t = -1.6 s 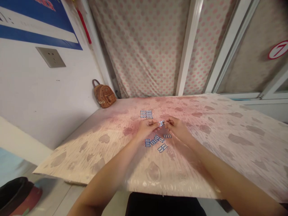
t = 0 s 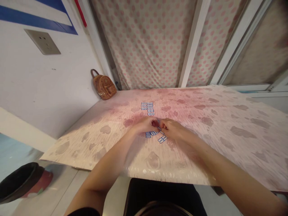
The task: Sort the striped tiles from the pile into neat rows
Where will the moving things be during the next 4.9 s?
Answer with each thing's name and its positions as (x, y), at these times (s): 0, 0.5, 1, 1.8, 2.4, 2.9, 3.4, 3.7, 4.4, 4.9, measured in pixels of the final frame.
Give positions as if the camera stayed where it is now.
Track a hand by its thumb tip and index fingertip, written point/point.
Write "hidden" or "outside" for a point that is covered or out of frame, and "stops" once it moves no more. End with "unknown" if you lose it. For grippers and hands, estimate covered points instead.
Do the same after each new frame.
blue striped tile: (159, 124) (159, 121) (155, 117) (160, 116) (160, 117) (161, 114) (161, 114) (162, 115) (162, 115) (161, 113)
blue striped tile: (162, 139) (162, 139) (161, 139) (162, 117) (161, 117) (163, 114) (163, 114) (163, 115) (163, 115) (162, 113)
left hand: (159, 131)/(160, 128) (157, 124)/(156, 122) (153, 118)/(152, 117) (161, 118)/(160, 120) (163, 119)/(161, 121) (162, 116)/(160, 119) (162, 116)/(160, 119) (162, 116)/(160, 119) (161, 115)/(160, 117) (158, 112)/(156, 113)
right hand: (164, 129)/(163, 129) (166, 131)/(164, 132) (167, 138)/(165, 137) (167, 117)/(168, 121) (166, 118)/(168, 122) (165, 117)/(167, 118) (165, 116)/(168, 118) (166, 113)/(166, 114) (164, 115)/(166, 118) (164, 116)/(165, 118)

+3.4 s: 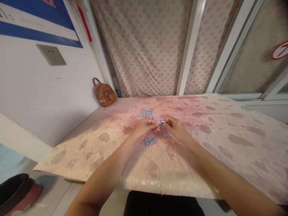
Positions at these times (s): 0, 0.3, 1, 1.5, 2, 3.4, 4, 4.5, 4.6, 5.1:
blue striped tile: (160, 122) (160, 123) (161, 122) (160, 120) (152, 116) (155, 118) (158, 120) (163, 125) (163, 125) (160, 120)
blue striped tile: (162, 122) (162, 123) (162, 122) (161, 120) (152, 116) (155, 118) (158, 120) (163, 125) (163, 125) (160, 120)
blue striped tile: (153, 141) (153, 141) (153, 141) (153, 141) (153, 141) (160, 124) (160, 123) (162, 121) (162, 122) (160, 120)
left hand: (161, 123)/(159, 127) (161, 124)/(159, 127) (160, 123)/(158, 125) (157, 120)/(155, 121) (149, 116)/(149, 116) (151, 119)/(152, 120) (155, 121)/(155, 121) (161, 124)/(160, 125) (161, 123)/(160, 124) (158, 121)/(159, 121)
right hand: (164, 124)/(166, 126) (164, 120)/(164, 121) (163, 123)/(164, 126) (163, 124)/(164, 126) (155, 141)/(152, 140) (159, 126)/(161, 126) (164, 121)/(164, 124) (167, 121)/(164, 120) (165, 121)/(163, 122) (163, 121)/(164, 122)

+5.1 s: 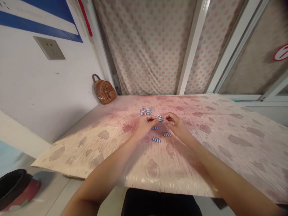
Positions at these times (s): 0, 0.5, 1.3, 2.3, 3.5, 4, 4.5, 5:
blue striped tile: (161, 119) (161, 120) (162, 121) (162, 120) (151, 112) (150, 113) (149, 113) (139, 116)
blue striped tile: (161, 119) (161, 120) (162, 121) (162, 120) (151, 112) (150, 113) (149, 113) (139, 116)
blue striped tile: (161, 119) (161, 120) (162, 121) (162, 120) (151, 112) (150, 113) (149, 113) (139, 116)
left hand: (159, 120)/(160, 120) (160, 119)/(159, 118) (161, 119)/(161, 120) (161, 120)/(161, 121) (148, 112)/(148, 112) (147, 112)/(147, 113) (147, 112)/(146, 113) (135, 116)/(135, 117)
right hand: (164, 120)/(165, 121) (165, 120)/(166, 122) (165, 121)/(166, 122) (165, 121)/(166, 123) (163, 127)/(159, 127) (170, 122)/(166, 122) (170, 130)/(168, 131) (170, 127)/(169, 128)

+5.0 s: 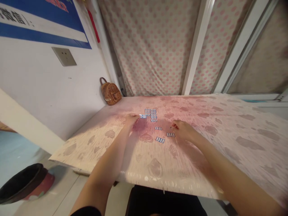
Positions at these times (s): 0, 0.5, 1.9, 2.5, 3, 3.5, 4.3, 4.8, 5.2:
blue striped tile: (171, 135) (171, 135) (171, 135) (171, 135) (169, 135) (163, 121) (156, 119) stops
left hand: (139, 116)/(139, 117) (144, 117)/(144, 118) (144, 116)/(142, 118) (158, 131)/(157, 128) (160, 128)/(159, 126) (162, 123)/(160, 124) (153, 119)/(154, 119) stops
right hand: (173, 128)/(173, 129) (173, 128)/(172, 129) (173, 128)/(174, 130) (172, 136)/(172, 134) (173, 134)/(172, 133) (175, 124)/(171, 124) (163, 138)/(162, 138) (161, 130)/(161, 129) (161, 131)/(161, 129)

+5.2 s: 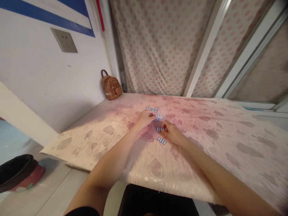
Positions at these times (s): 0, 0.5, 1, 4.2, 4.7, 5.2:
blue striped tile: (160, 130) (167, 120) (168, 121) (140, 101) (141, 102) (146, 104)
blue striped tile: (159, 117) (165, 119) (166, 120) (140, 101) (141, 102) (146, 104)
left hand: (156, 117)/(157, 118) (162, 119)/(163, 120) (165, 120)/(166, 121) (138, 102)/(138, 103) (140, 103)/(140, 104) (144, 105)/(145, 106)
right hand: (163, 131)/(163, 129) (170, 122)/(170, 123) (171, 122)/(172, 124) unknown

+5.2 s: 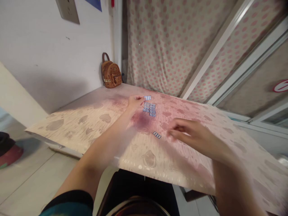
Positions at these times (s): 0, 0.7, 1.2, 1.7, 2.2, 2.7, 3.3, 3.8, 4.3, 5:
blue striped tile: (148, 98) (153, 104) (155, 106) (161, 110) (163, 115) (164, 117) (165, 116) (165, 115) (166, 114) (153, 111)
blue striped tile: (157, 135) (157, 135) (156, 134) (169, 111) (167, 117) (166, 118) (167, 117) (167, 115) (167, 114) (153, 111)
blue striped tile: (148, 98) (153, 104) (155, 106) (161, 110) (163, 115) (164, 117) (165, 116) (165, 115) (166, 114) (153, 111)
left hand: (144, 99)/(146, 100) (150, 104)/(151, 106) (153, 106)/(153, 107) (158, 110)/(158, 111) (161, 114)/(161, 115) (162, 117)/(162, 118) (164, 116)/(163, 117) (165, 115)/(164, 116) (166, 114)/(163, 117) (151, 110)/(150, 110)
right hand: (166, 125)/(166, 126) (159, 135)/(156, 131) (160, 136)/(155, 132) (170, 115)/(169, 119) (169, 118)/(172, 122) (169, 119)/(170, 122) (168, 118)/(168, 116) (167, 118)/(164, 114) (170, 115)/(169, 118) (171, 115)/(168, 117)

